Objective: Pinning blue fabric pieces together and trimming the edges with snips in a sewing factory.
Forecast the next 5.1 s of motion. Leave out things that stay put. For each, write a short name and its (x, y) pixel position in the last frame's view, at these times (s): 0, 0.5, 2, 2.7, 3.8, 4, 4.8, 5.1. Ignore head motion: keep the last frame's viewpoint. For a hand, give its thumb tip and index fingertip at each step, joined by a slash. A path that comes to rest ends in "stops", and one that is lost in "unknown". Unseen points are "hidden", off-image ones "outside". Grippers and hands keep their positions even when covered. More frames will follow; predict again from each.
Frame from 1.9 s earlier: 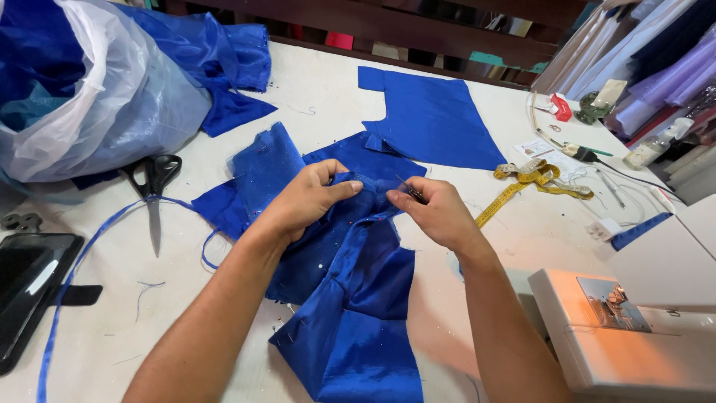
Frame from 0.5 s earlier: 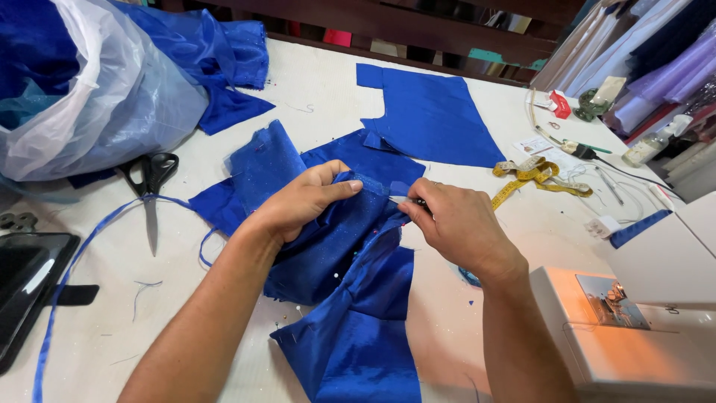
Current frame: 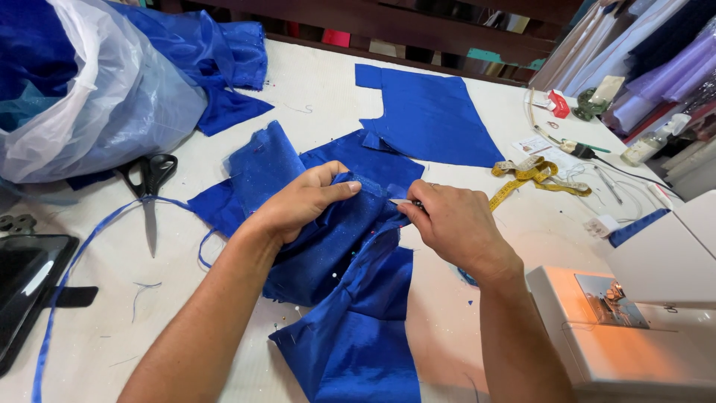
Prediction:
pinned blue satin garment piece: (333, 252) (336, 253) (335, 253) (334, 254) (332, 257) (335, 255) (361, 232) (360, 238)
small black thread snips: (407, 203) (416, 193) (394, 209) (393, 210) (401, 245) (397, 235) (468, 194) (457, 208)
left hand: (360, 184)/(354, 187) (377, 212)/(348, 185) (366, 206)/(366, 201) (368, 206)/(366, 206) (361, 196)/(357, 197) (350, 192)/(347, 192) (354, 193)/(350, 190) (366, 198)/(360, 197)
right hand: (404, 202)/(411, 207) (389, 201)/(405, 218) (393, 210)/(406, 224) (393, 210)/(406, 225) (360, 261)/(352, 229) (363, 241)/(375, 254) (440, 220)/(442, 209) (435, 239)/(434, 227)

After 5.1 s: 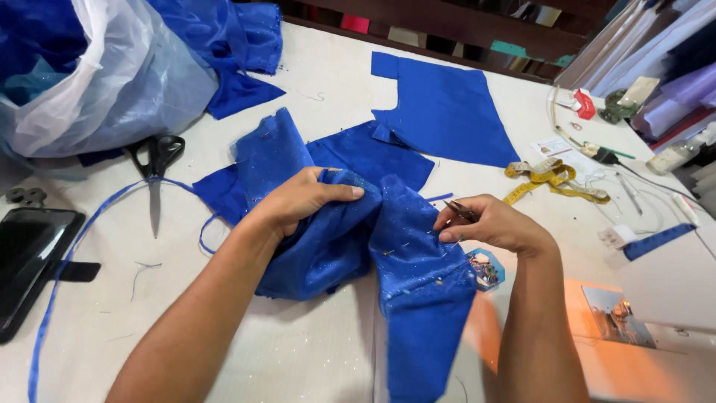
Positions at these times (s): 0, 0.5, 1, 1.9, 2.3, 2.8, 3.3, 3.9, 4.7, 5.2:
pinned blue satin garment piece: (358, 235) (352, 255) (352, 254) (351, 256) (351, 255) (350, 248) (347, 240) (347, 249) (350, 248) (354, 252)
small black thread snips: (461, 212) (427, 223) (421, 232) (420, 232) (421, 231) (453, 205) (454, 210) (417, 229) (461, 215) (478, 329)
left hand: (366, 196)/(361, 194) (387, 212)/(376, 210) (393, 213)/(379, 213) (395, 216)/(376, 215) (394, 214)/(375, 213) (380, 203)/(363, 203) (367, 188)/(361, 188) (381, 201)/(376, 204) (378, 200)/(378, 201) (378, 204)/(365, 205)
right hand: (436, 241)/(435, 229) (420, 228)/(422, 231) (417, 238)/(433, 241) (417, 233)/(428, 239) (417, 235)/(428, 235) (417, 208)/(434, 184) (434, 225)/(438, 197) (412, 231)/(426, 240) (448, 213)/(461, 221) (495, 281)/(492, 284)

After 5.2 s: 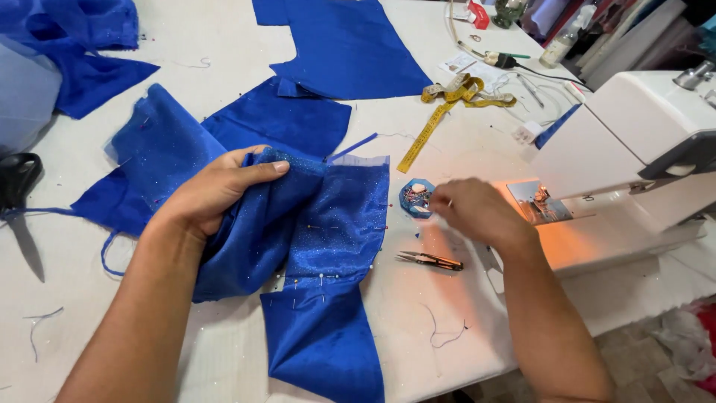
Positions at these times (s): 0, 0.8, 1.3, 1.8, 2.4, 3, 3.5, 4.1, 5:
pinned blue satin garment piece: (285, 224) (283, 223) (295, 223) (290, 231) (293, 234) (288, 235) (287, 242) stops
small black thread snips: (432, 261) (432, 261) (432, 261) (432, 261) (432, 261) (427, 238) (364, 218) (354, 205) (356, 201)
left hand: (295, 165)/(281, 170) (286, 170)/(258, 118) (330, 194)/(316, 167) (324, 195)/(325, 193) (328, 192)/(320, 179) (329, 203)/(330, 192) (333, 207)/(339, 199) stops
right hand: (435, 208)/(434, 211) (379, 154)/(387, 154) (390, 182)/(389, 163) (415, 182)/(414, 175) (436, 189)/(431, 186) (438, 250)/(439, 244) (360, 225)/(361, 213) (353, 207)/(364, 204) (357, 204)/(366, 202)

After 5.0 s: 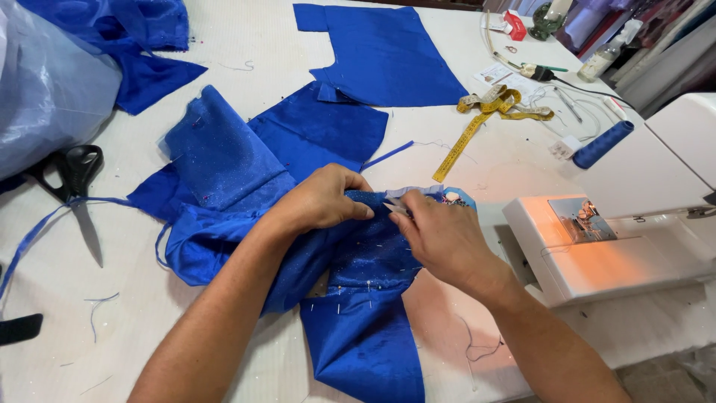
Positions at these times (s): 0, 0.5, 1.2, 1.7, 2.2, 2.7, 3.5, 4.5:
pinned blue satin garment piece: (324, 244) (329, 239) (326, 236) (326, 236) (325, 235) (331, 231) (327, 234) (326, 239)
small black thread snips: (398, 208) (427, 186) (386, 206) (388, 206) (406, 192) (415, 191) (373, 203) (393, 188)
left hand: (371, 212)/(376, 204) (355, 198)/(360, 193) (359, 202)/(369, 194) (360, 203)/(371, 192) (356, 202)/(368, 192) (337, 201)/(355, 187) (334, 200)/(350, 186) (363, 211)/(344, 186)
right hand: (398, 211)/(406, 210) (409, 205)/(407, 183) (384, 212)/(400, 210) (384, 209)/(398, 209) (391, 194)/(406, 190) (403, 206)/(403, 181) (373, 206)/(387, 208) (377, 203)/(375, 197)

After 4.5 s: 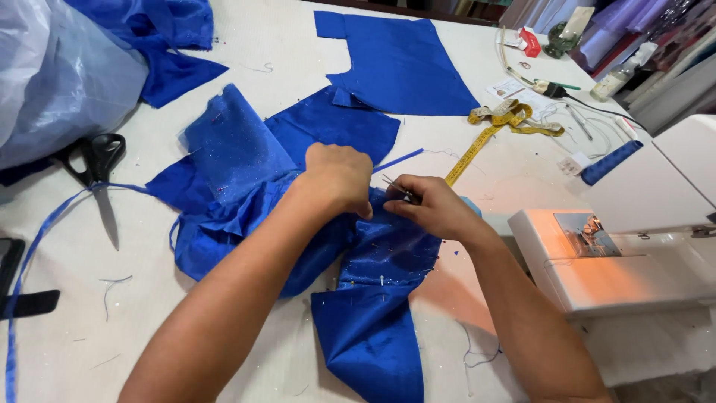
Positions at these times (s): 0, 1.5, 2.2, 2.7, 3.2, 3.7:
small black thread snips: (403, 191) (377, 202) (378, 203) (386, 198) (399, 190) (384, 224)
left hand: (371, 212)/(354, 187) (355, 203)/(362, 193) (355, 204)/(364, 193) (354, 203)/(359, 195) (357, 198)/(359, 190) (350, 192)/(357, 187)
right hand: (386, 205)/(385, 200) (374, 204)/(389, 206) (378, 207)/(389, 206) (373, 207)/(380, 208) (386, 197)/(390, 201) (371, 193)/(360, 217)

